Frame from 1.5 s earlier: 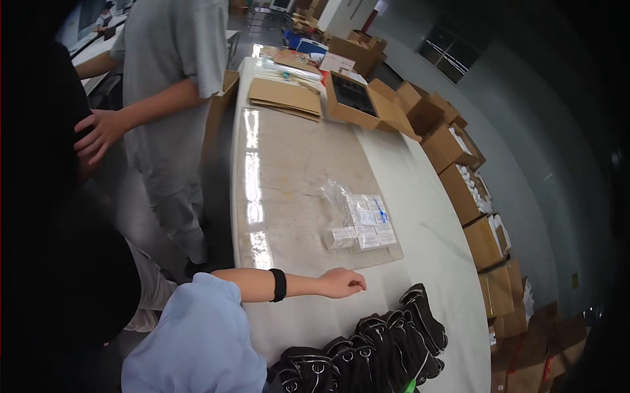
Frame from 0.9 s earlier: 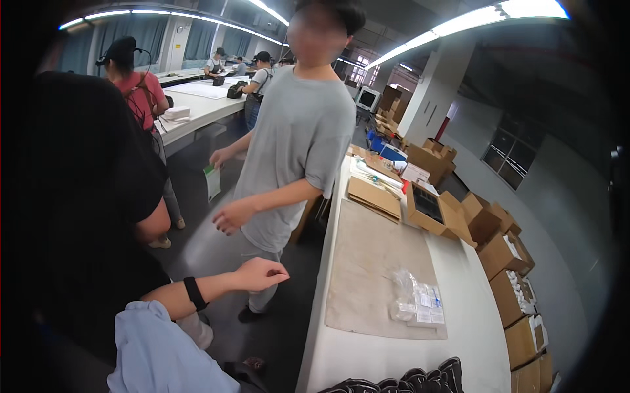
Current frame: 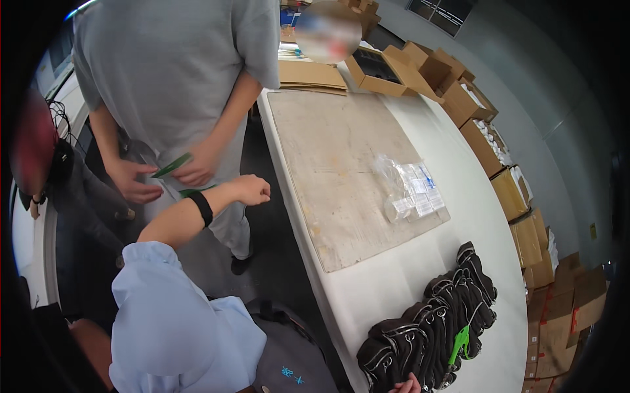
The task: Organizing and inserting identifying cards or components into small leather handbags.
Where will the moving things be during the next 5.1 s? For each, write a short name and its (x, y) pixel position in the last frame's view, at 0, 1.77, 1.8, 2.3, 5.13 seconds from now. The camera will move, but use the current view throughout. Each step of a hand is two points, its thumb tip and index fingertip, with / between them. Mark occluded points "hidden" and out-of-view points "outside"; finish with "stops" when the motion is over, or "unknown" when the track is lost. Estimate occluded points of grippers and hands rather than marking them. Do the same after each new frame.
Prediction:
left hand: (266, 199)/(265, 196) (369, 197)/(369, 188) (366, 213)/(367, 199) (353, 242)/(364, 224) unknown
right hand: (412, 383)/(412, 376) outside outside (408, 392)/outside outside

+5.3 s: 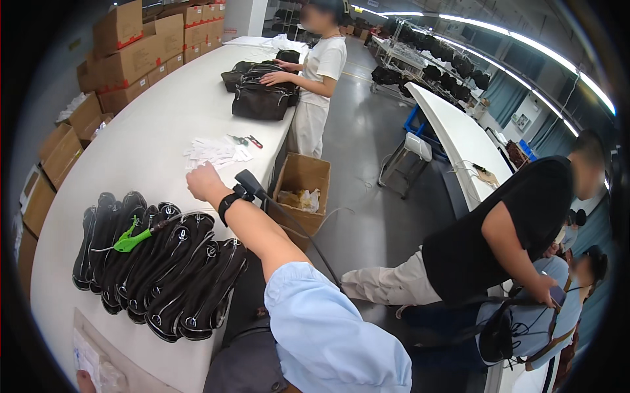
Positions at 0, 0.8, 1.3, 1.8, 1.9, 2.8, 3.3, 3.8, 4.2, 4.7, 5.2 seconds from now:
left hand: (84, 369)/(84, 371) (97, 378)/(96, 379) (102, 384)/(100, 385) (125, 383)/(110, 382) (129, 383)/(109, 381) (141, 382)/(109, 382) stops
right hand: (190, 188)/(195, 183) (185, 203)/(193, 198) (183, 209)/(189, 203) (172, 235)/(170, 215) (175, 234)/(173, 215) (180, 231)/(177, 213) stops

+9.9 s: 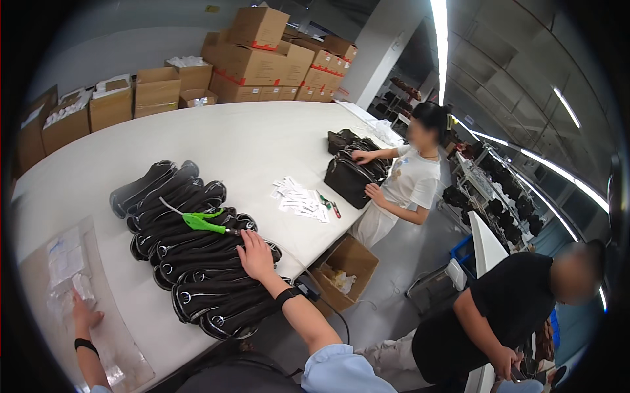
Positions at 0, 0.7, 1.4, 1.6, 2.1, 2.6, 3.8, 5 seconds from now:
green air blow gun: (202, 222) (202, 222) (202, 222) (203, 208) (235, 186) (210, 177) (196, 181) (200, 185)
black leather handbag: (143, 188) (143, 188) (143, 188) (143, 188) (143, 188) (139, 170) (112, 164) (112, 164)
black leather handbag: (163, 195) (163, 195) (163, 195) (163, 195) (163, 195) (163, 195) (170, 195) (160, 182)
left hand: (99, 317)/(69, 287) (89, 287)/(80, 281) outside outside (109, 187)/(107, 185) (138, 178)/(140, 176) (160, 215)/(161, 209) (155, 201)/(162, 185)
right hand: (239, 248)/(245, 230) (262, 162)/(264, 161) (225, 230)/(224, 215) (224, 224)/(219, 212) (244, 204)/(247, 194) (221, 194)/(227, 190) (209, 196)/(216, 195) (212, 195)/(229, 202)

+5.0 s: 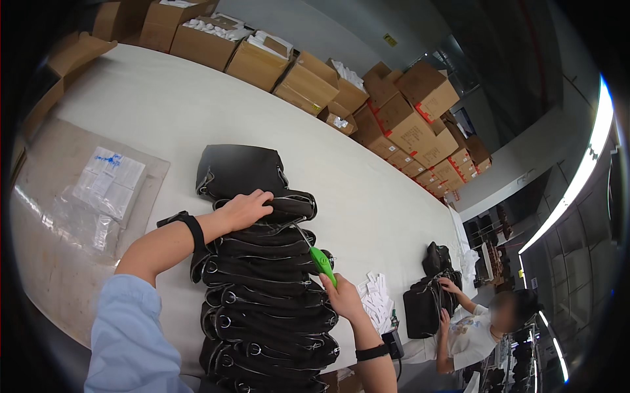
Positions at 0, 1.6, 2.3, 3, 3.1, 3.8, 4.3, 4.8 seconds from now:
green air blow gun: (321, 262) (315, 253) (311, 274) (307, 277) (315, 283) (296, 295) (335, 300) (327, 303)
black leather handbag: (274, 207) (261, 202) stops
black leather handbag: (264, 237) (267, 236) (272, 230) (272, 232) (272, 233) (272, 233) (255, 228) (255, 228)
black leather handbag: (261, 263) (261, 263) (261, 263) (261, 263) (261, 263) (261, 263) (280, 263) (278, 252)
left hand: (253, 220)/(273, 210) (261, 237)/(251, 224) (252, 251)/(251, 224) (251, 252)/(247, 227) (251, 252)/(247, 228) (246, 247)/(259, 242) (262, 267)/(273, 261) (264, 251)/(271, 241)
right hand: (323, 275)/(331, 287) (313, 266)/(323, 274) (310, 288)/(323, 298) (309, 290)/(321, 299) (313, 296)/(323, 305) (300, 312)/(312, 316) (331, 314)/(334, 320) (325, 316)/(333, 324)

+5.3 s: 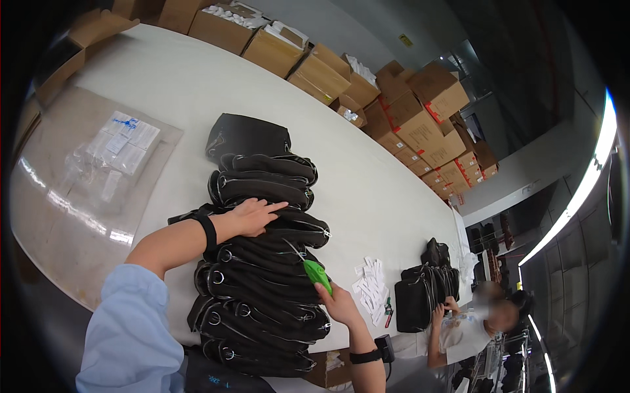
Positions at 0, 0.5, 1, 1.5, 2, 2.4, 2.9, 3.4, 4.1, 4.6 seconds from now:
green air blow gun: (316, 273) (302, 260) (320, 257) (333, 273) (313, 269) (317, 287) (292, 276) (309, 274) (298, 286) (306, 297)
black leather handbag: (262, 255) (262, 255) (262, 255) (262, 255) (262, 255) (258, 250) (259, 243) (262, 249) (264, 238) (268, 236)
left hand: (261, 231)/(272, 219) (259, 237)/(261, 234) (260, 235)/(266, 222) (259, 234)/(271, 223) (263, 234)/(274, 221) (232, 237)/(233, 232) (229, 241)/(242, 226) (230, 242)/(243, 237) (238, 246)/(248, 232) (241, 245)/(251, 228)
right hand: (320, 283)/(326, 293) (303, 269)/(312, 280) (316, 269)/(322, 279) (327, 287)/(330, 289) (316, 279)/(330, 288) (314, 301)/(323, 302) (294, 287)/(311, 297) (305, 283)/(316, 296) (295, 299)/(307, 310) (305, 307)/(312, 319)

